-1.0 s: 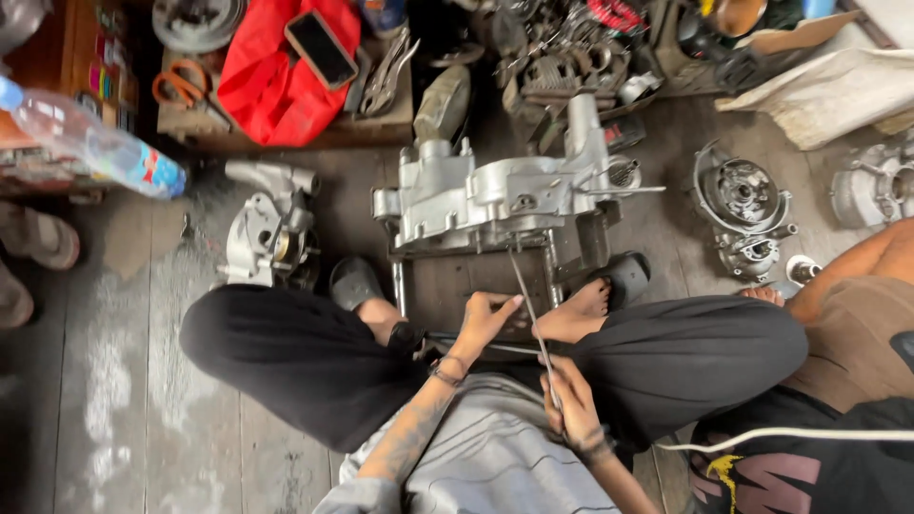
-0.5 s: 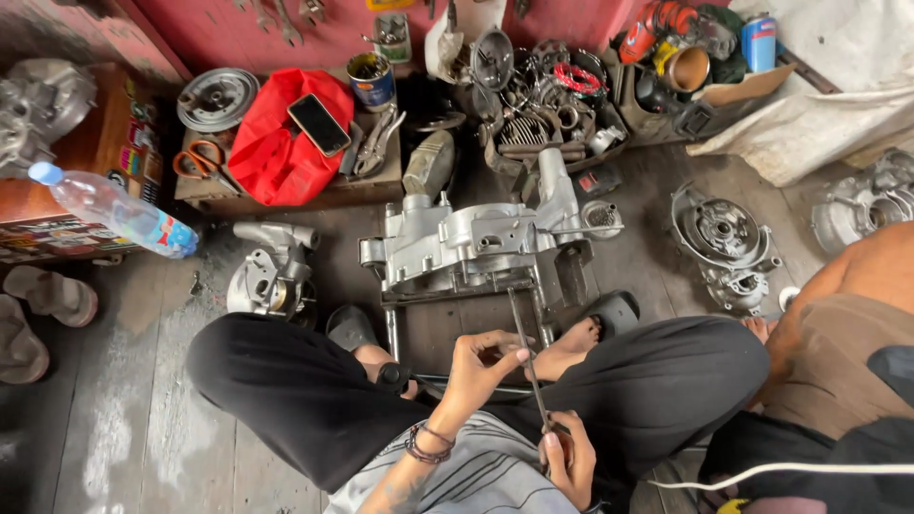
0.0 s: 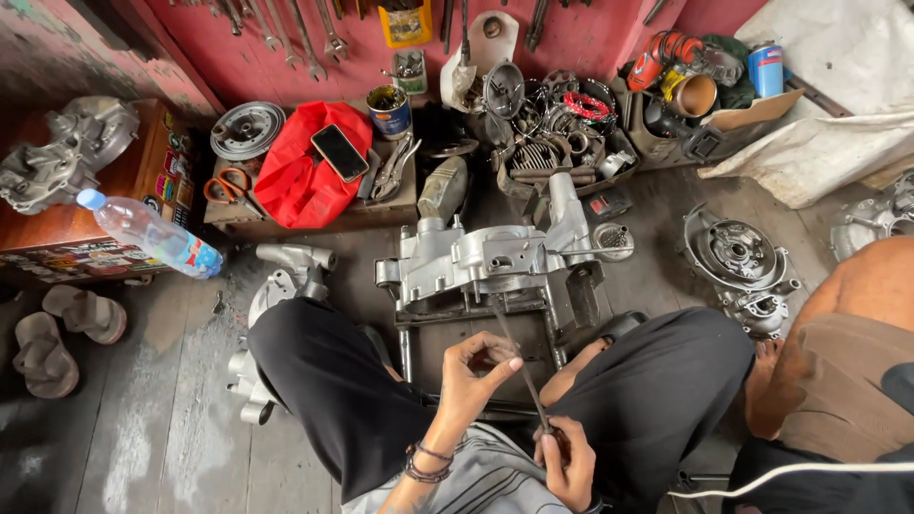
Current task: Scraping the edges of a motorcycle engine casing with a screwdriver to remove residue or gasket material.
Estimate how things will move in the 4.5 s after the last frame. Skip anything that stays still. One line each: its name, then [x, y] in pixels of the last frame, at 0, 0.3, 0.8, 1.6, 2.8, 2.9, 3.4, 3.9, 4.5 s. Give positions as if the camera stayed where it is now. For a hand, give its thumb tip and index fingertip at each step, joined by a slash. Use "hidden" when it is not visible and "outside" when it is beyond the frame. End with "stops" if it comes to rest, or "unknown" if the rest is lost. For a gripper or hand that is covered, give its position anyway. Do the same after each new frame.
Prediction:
long metal screwdriver: [526, 374] [521, 376] [520, 375] [509, 362] [506, 345] [507, 345] [497, 342] [494, 358] [493, 360]
left hand: [523, 358]/[514, 354] [519, 363]/[524, 356] [517, 367]/[512, 363] [512, 357]/[513, 348] [503, 327]/[498, 323] [504, 326]/[499, 323] [498, 324]/[493, 323] [497, 330]/[496, 323] [496, 329]/[499, 328]
right hand: [549, 432]/[542, 424] [555, 423]/[532, 425] [543, 417]/[527, 418] [522, 395]/[516, 394] [512, 365]/[512, 368] [511, 362]/[511, 367] [500, 374]/[510, 364] [725, 393]/[717, 385] [683, 269]/[671, 282]

